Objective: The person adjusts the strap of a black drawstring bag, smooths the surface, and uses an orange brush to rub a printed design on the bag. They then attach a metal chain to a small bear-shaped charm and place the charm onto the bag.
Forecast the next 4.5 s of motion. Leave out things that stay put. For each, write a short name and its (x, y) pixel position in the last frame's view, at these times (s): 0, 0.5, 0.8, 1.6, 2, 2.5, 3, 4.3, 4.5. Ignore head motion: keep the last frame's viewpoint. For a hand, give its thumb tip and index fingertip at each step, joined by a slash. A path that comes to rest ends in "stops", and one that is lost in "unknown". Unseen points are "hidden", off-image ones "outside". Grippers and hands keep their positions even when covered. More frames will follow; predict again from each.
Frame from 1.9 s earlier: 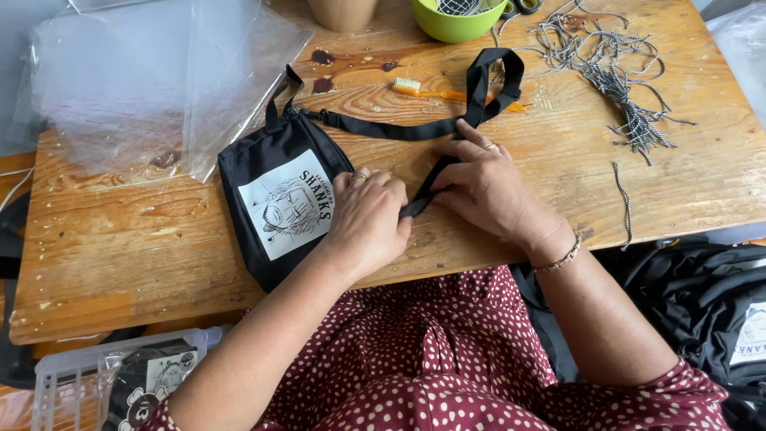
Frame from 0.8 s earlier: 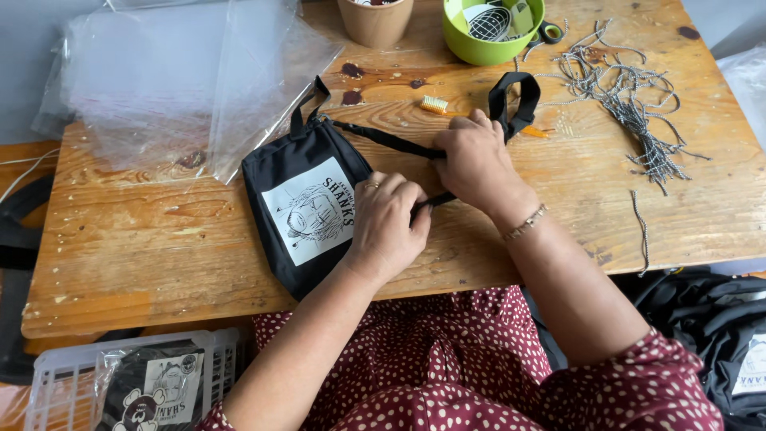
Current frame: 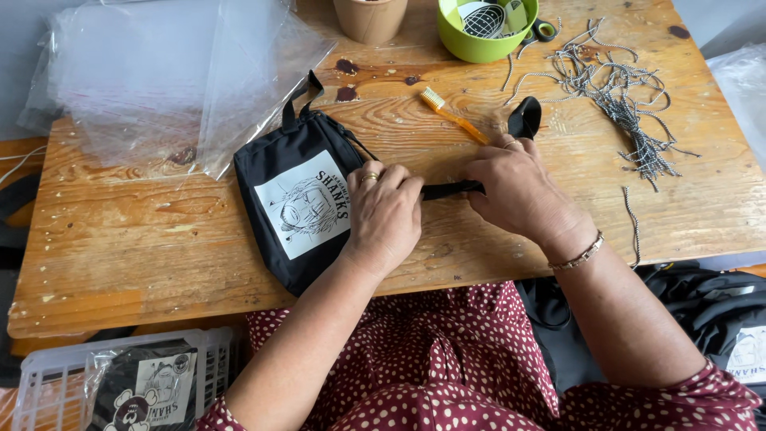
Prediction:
black bag with white printed patch and strap: (300, 202) (301, 202) (300, 202) (304, 200) (307, 199) (311, 198) (312, 198) (322, 202) (324, 201)
left hand: (418, 197)/(418, 189) (416, 198)/(420, 192) (415, 199)/(419, 193) (411, 198)/(415, 205) (419, 206)/(417, 207) (420, 209)/(433, 194) (421, 212)/(429, 197) (378, 161)/(409, 109) (403, 148)/(408, 98)
right hand: (468, 201)/(470, 185) (502, 178)/(503, 169) (509, 195)/(520, 174) (588, 155)/(562, 121) (556, 54)/(552, 58) (406, 69)/(419, 39) (442, 139)/(479, 131) (426, 148)/(426, 137) (433, 135)/(433, 125)

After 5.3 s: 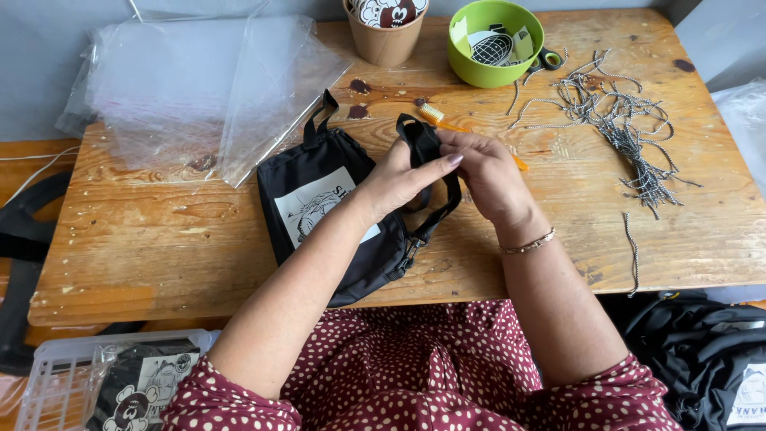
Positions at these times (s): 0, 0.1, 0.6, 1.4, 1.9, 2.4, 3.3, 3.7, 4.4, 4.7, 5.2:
black bag with white printed patch and strap: (328, 213) (329, 213) (328, 213) (330, 217) (341, 218) (344, 220) (367, 227) (364, 224) (359, 220) stops
left hand: (459, 158)/(456, 142) (457, 165)/(453, 144) (436, 176)/(448, 154) (419, 174)/(392, 153) (388, 170)/(359, 174) (374, 190)/(369, 200) (395, 192)/(384, 195) (394, 192)/(383, 194) (390, 187)/(376, 188) (401, 185)/(383, 188) (362, 149)/(360, 145)
right hand: (441, 148)/(429, 138) (433, 145)/(429, 135) (428, 138)/(459, 140) (433, 134)/(430, 157) (417, 141)/(413, 166) (423, 132)/(416, 158) (418, 192)/(415, 200) (417, 205)/(401, 200) (412, 168)/(395, 184) (411, 149)/(375, 195) (376, 173)/(380, 194)

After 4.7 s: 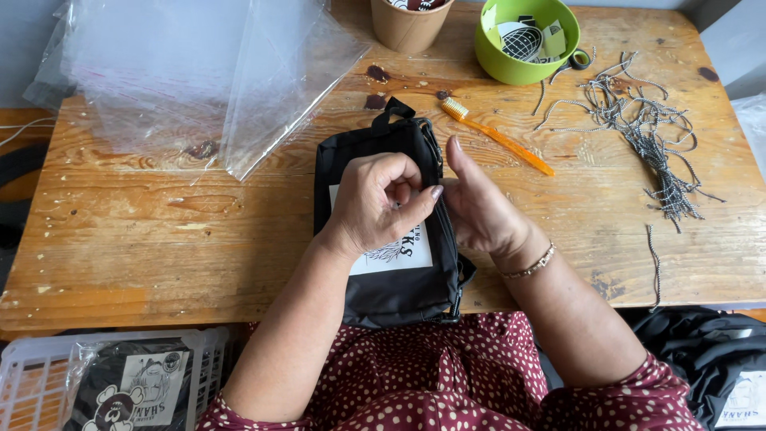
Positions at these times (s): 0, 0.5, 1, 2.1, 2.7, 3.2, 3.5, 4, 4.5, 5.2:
left hand: (438, 192)/(416, 193) (397, 150)/(391, 144) (410, 152)/(403, 138) (433, 177)/(417, 136) (440, 176)/(414, 136) (428, 166)/(414, 130) (421, 170)/(427, 143) (418, 176)/(415, 150) (415, 179)/(412, 152) (428, 170)/(422, 140)
right hand: (444, 151)/(397, 197) (406, 175)/(406, 197) (414, 202)/(400, 198) (429, 178)/(433, 162) (433, 188)/(438, 176) (429, 185)/(424, 176) (426, 184)/(423, 176) (435, 172)/(441, 154) (434, 210)/(425, 212) (422, 211)/(416, 216)

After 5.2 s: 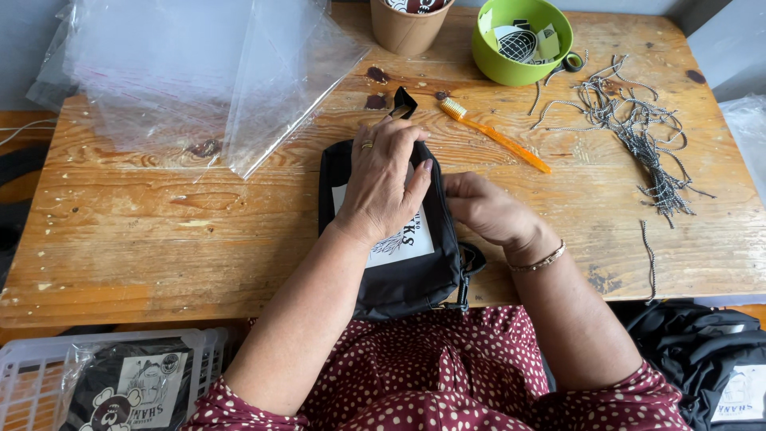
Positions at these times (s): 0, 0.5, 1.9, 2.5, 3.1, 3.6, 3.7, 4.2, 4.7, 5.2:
black bag with white printed patch and strap: (389, 223) (390, 224) (405, 192) (402, 191) (401, 192) (403, 192) (404, 192) (403, 192) (404, 191) (406, 183)
left hand: (429, 165)/(423, 136) (429, 161)/(424, 136) (433, 158)/(444, 117) (434, 171)/(444, 129) (435, 171)/(443, 127) (434, 171)/(442, 127) (434, 172)/(442, 127) (434, 172)/(442, 126) (437, 169)/(438, 120) (437, 161)/(430, 113)
right hand: (423, 205)/(417, 210) (423, 212)/(398, 190) (440, 177)/(444, 145) (446, 206)/(444, 177) (418, 255)/(429, 201) (417, 256)/(428, 204) (417, 256)/(428, 204) (417, 254)/(429, 203) (417, 251)/(431, 201) (468, 223)/(472, 199)

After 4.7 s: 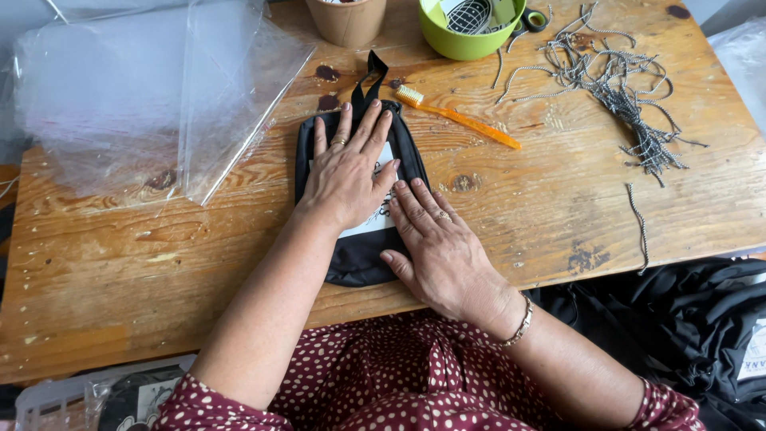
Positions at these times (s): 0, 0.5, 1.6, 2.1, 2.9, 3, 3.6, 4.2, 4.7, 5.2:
black bag with white printed patch and strap: (363, 195) (363, 186) (358, 195) (353, 193) (349, 186) (345, 184) (341, 185) (342, 184) (344, 182) (373, 195)
left hand: (395, 166)/(390, 114) (394, 157)/(380, 107) (409, 190)/(397, 161) (428, 273)/(409, 229) (419, 260)/(399, 236) (426, 274)/(408, 234) (427, 270)/(406, 222) (429, 267)/(407, 223) (432, 268)/(414, 219) (390, 236)/(392, 187)
right hand: (381, 257)/(390, 202) (428, 221)/(431, 194) (425, 233)/(437, 222) (422, 225)/(443, 228) (428, 241)/(422, 217) (423, 243)/(422, 220) (422, 236)/(422, 223) (422, 224)/(422, 213) (426, 207)/(428, 198) (451, 228)/(441, 213)

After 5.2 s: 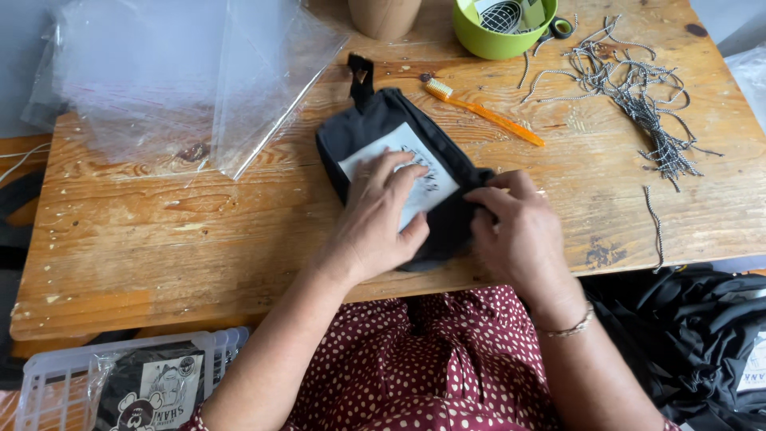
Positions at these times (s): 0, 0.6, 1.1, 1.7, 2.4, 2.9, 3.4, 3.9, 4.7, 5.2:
black bag with white printed patch and strap: (405, 177) (436, 215) (450, 218) (429, 200) (430, 194) (424, 187) stops
orange toothbrush: (485, 111) (485, 111) (485, 111) (485, 111) (481, 112) (487, 92) (445, 221) (401, 247) (439, 185) (443, 167)
left hand: (419, 216)/(425, 169) (418, 183)/(418, 151) (420, 211)/(422, 167) (404, 199)/(400, 151) (401, 190)/(397, 147) (384, 169)/(371, 137) (371, 150)/(377, 133) (375, 153)/(380, 134) (375, 153)/(375, 121) (370, 166)/(373, 123)
right hand: (476, 215)/(468, 200) (477, 166)/(507, 123) (483, 197)/(509, 138) (436, 223)/(454, 161) (496, 124)/(503, 111) (503, 108)/(507, 106) (470, 213)/(505, 215) (420, 239)/(451, 236) (478, 201)/(464, 187) (477, 185)/(471, 174)

